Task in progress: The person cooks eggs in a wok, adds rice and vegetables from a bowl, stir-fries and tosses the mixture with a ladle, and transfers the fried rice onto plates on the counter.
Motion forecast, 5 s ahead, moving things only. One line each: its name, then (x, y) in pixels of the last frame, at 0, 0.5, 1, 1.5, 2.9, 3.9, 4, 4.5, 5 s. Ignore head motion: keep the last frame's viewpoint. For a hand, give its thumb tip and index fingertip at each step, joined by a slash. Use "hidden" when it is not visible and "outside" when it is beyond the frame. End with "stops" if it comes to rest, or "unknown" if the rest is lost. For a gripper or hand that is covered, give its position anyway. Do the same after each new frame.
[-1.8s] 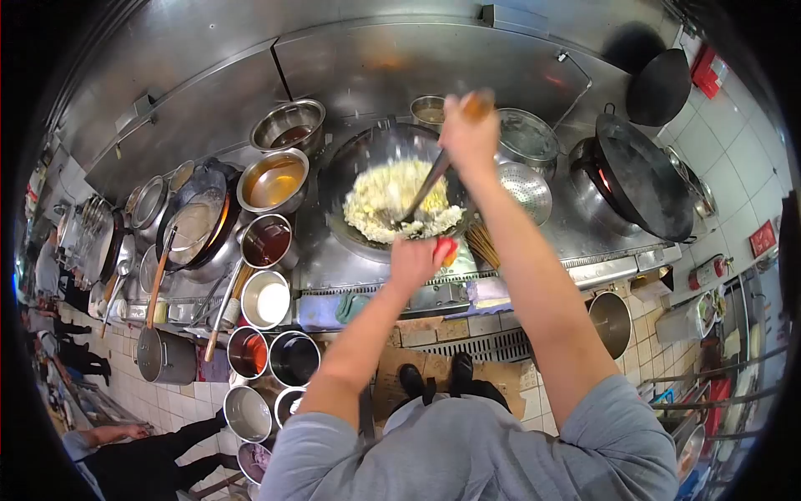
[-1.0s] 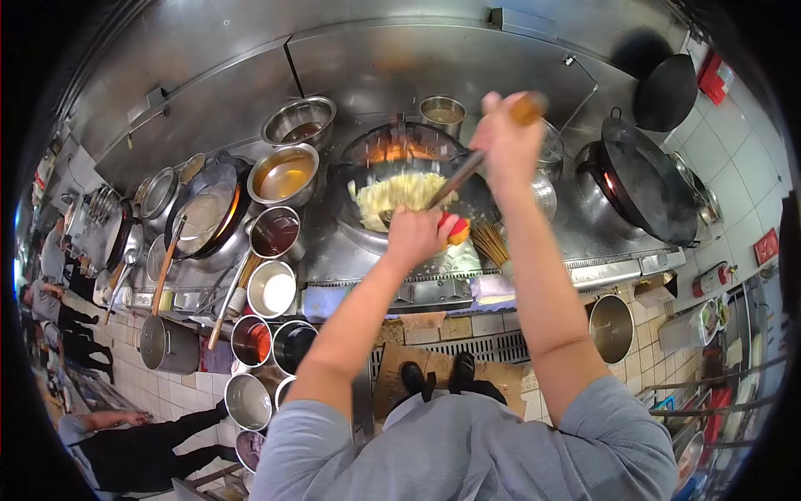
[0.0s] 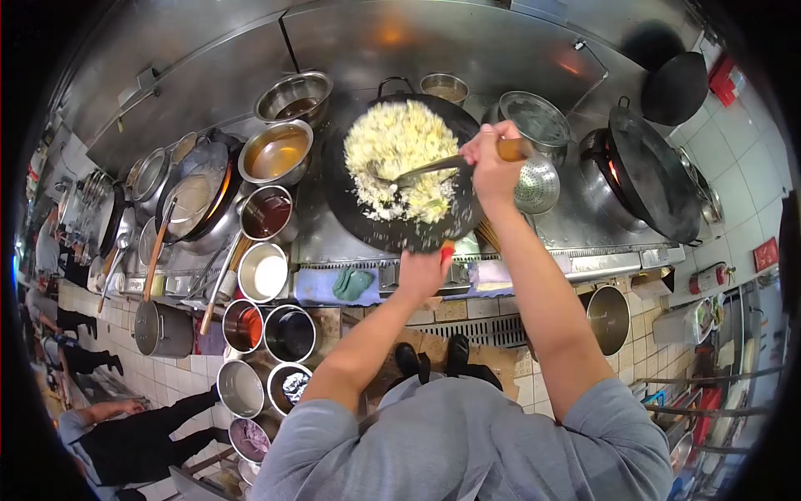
black wok with fried rice: (403, 173) (408, 197) (404, 192) (400, 154) (405, 147) (405, 147) (405, 147) (407, 195) (412, 196)
steel ladle with wooden handle: (438, 165) (458, 161) (435, 110) (450, 116) (424, 89) (435, 121) (449, 121) (457, 149) (480, 151)
red and yellow cloth: (447, 253) (451, 272) (454, 255) (437, 210) (434, 216) (429, 217) (431, 216) (454, 276) (458, 259)
left hand: (453, 258)/(438, 263) (456, 282)/(439, 290) (463, 257)/(445, 259) (433, 213)/(426, 200) (432, 216)/(421, 215) (430, 214)/(417, 217) (436, 214)/(421, 219) (458, 269)/(437, 274) (466, 247)/(439, 261)
right hand: (482, 119)/(490, 134) (503, 121)/(511, 135) (487, 31)/(491, 52) (468, 40)/(476, 56) (417, 34)/(429, 47) (458, 67)/(463, 77) (465, 47)/(478, 57) (478, 80)/(488, 95) (496, 68)/(507, 87)

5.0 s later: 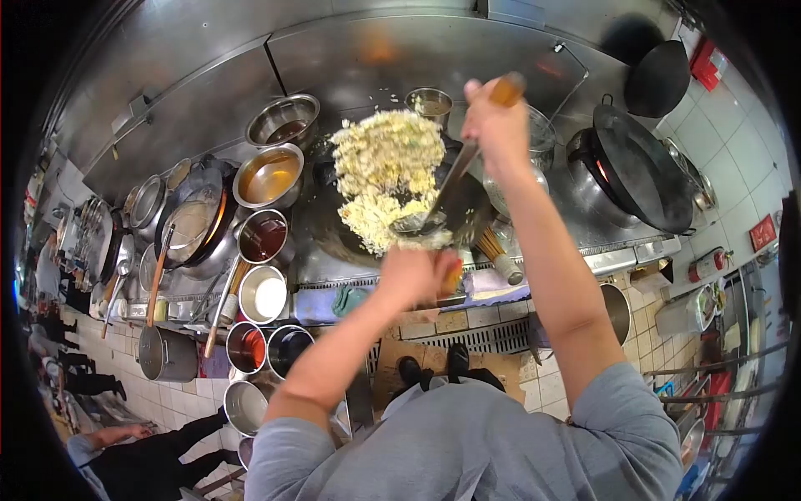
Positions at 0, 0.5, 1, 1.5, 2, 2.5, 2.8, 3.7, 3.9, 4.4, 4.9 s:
black wok with fried rice: (400, 213) (388, 197) (389, 191) (389, 181) (392, 185) (386, 171) stops
steel ladle with wooden handle: (461, 165) (475, 164) (436, 175) (413, 179) (405, 150) (402, 143) (416, 139) (416, 120) (417, 114) (430, 134) (412, 149)
red and yellow cloth: (449, 271) (443, 235) (438, 235) (434, 253) (437, 258) (421, 229) stops
left hand: (456, 258)/(431, 274) (449, 224)/(428, 237) (443, 233)/(424, 241) (441, 252)/(426, 259) (442, 260)/(428, 271) (422, 231)/(412, 227) (426, 234)/(411, 232) (422, 230)/(407, 231) stops
right hand: (470, 83)/(481, 101) (509, 74)/(518, 90) (467, 96)/(478, 112) (458, 126)/(464, 140) (451, 94)/(458, 109) (426, 75)/(430, 85) (426, 101)/(438, 116) (404, 60)/(415, 70) (423, 57)/(432, 71) (427, 64)/(439, 79) (414, 109)/(431, 127)

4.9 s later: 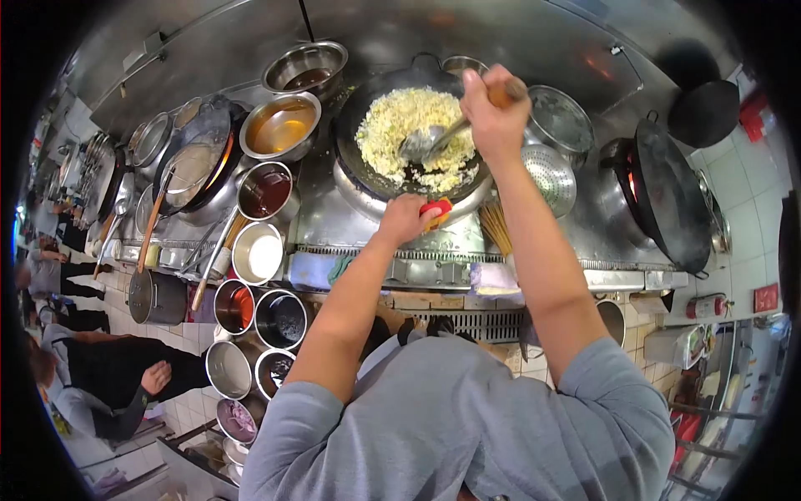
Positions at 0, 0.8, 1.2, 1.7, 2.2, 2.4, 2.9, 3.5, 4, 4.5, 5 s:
black wok with fried rice: (416, 138) (416, 138) (416, 138) (416, 138) (416, 135) (415, 182) (410, 190) (414, 155) (409, 185) (417, 196) (415, 190)
steel ladle with wooden handle: (451, 132) (466, 90) (422, 96) (451, 135) (456, 126) (495, 125) (497, 139) (452, 150) (461, 158) (479, 164) (494, 174)
red and yellow cloth: (436, 213) (436, 213) (435, 212) (434, 212) (434, 212) (464, 249) (463, 234) (449, 246) (448, 271) (454, 286) (457, 273)
left hand: (439, 210)/(422, 211) (438, 218)/(421, 214) (438, 212)/(421, 211) (437, 210)/(421, 210) (434, 211)/(420, 212) (467, 245)/(445, 246) (472, 227)/(447, 229) (454, 249)/(437, 253) (452, 277)/(434, 279) (454, 280)/(433, 284) (469, 259)/(450, 255)
right hand: (462, 85)/(477, 110) (469, 10)/(476, 27) (436, 30)/(442, 48) (458, 87)/(474, 116) (486, 61)/(495, 74) (520, 14)/(536, 27) (515, 36)/(529, 49) (487, 94)/(501, 105) (507, 113)/(520, 128) (519, 98)/(535, 112) (543, 93)/(560, 108)

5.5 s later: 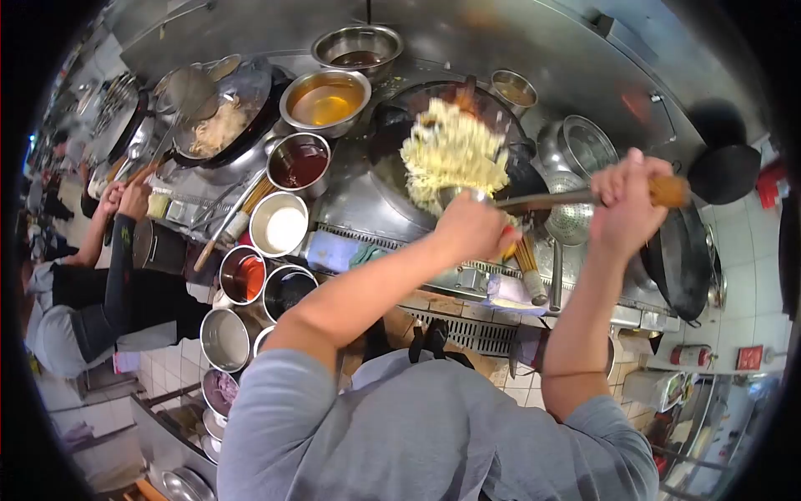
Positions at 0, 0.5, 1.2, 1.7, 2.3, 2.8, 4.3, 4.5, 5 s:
black wok with fried rice: (453, 175) (455, 146) (465, 140) (465, 140) (465, 140) (465, 140) (465, 140) (465, 140) (468, 147)
steel ladle with wooden handle: (551, 200) (569, 95) (496, 119) (495, 97) (519, 132) (563, 133) (501, 145) (468, 172) (480, 197)
red and yellow cloth: (507, 240) (483, 220) (473, 217) (473, 217) (469, 217) (469, 216) (468, 216) (467, 215) (473, 222)
left hand: (514, 237)/(488, 240) (490, 226)/(474, 220) (472, 220)/(459, 212) stops
right hand: (630, 152)/(634, 171) (671, 52)/(659, 75) (514, 76)/(518, 95) (532, 49)/(536, 67) (539, 77)/(543, 95) (611, 85)/(609, 101) (500, 181)/(494, 180) (491, 229)/(492, 211) (508, 252)/(514, 226)

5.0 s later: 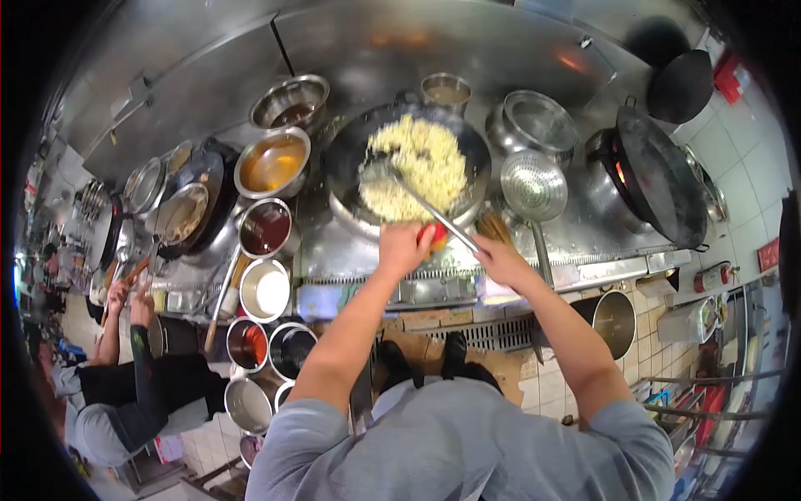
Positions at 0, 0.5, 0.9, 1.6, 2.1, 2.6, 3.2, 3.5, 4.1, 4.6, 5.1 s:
black wok with fried rice: (407, 165) (404, 193) (397, 177) (400, 164) (401, 161) (401, 158) (401, 211) (407, 204) (403, 170) (399, 160) (405, 164)
steel ladle with wooden handle: (432, 209) (498, 238) (470, 245) (485, 236) (455, 143) (414, 177) (505, 275) (454, 210) (444, 208) (524, 108) (462, 148)
red and yellow cloth: (433, 235) (455, 238) (437, 247) (432, 237) (414, 232) (413, 232) (454, 267) (453, 287) (447, 254) (426, 225) (423, 233)
left hand: (431, 229)/(419, 233) (460, 240)/(443, 246) (447, 249)/(432, 257) (436, 239)/(420, 241) (417, 232)/(407, 229) (414, 235)/(402, 232) (452, 260)/(432, 267) (452, 281)/(438, 282) (451, 259)/(439, 260) (433, 240)/(425, 219) (398, 360)/(393, 361)
right hand: (477, 252)/(475, 225) (561, 289)/(542, 257) (533, 302)/(514, 267) (534, 290)/(528, 263) (505, 176)/(494, 154) (444, 224)/(445, 206) (590, 339)/(565, 298) (498, 274)/(489, 242) (502, 266)/(481, 238) (627, 268)/(623, 206) (509, 176)/(496, 157)

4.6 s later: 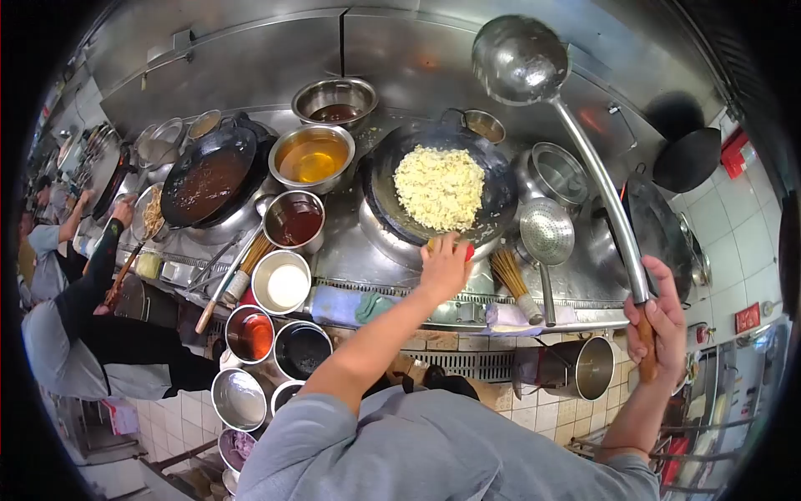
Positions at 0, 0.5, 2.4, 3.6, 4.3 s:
steel ladle with wooden handle: (598, 175) (508, 187) (534, 182) (503, 220) hidden
left hand: (469, 264)/(466, 243) (401, 374)/(394, 374) unknown
right hand: (651, 298)/(649, 258) (541, 220)/(535, 201) (542, 220)/(536, 223) (504, 231)/(493, 232) (502, 219)/(494, 206)

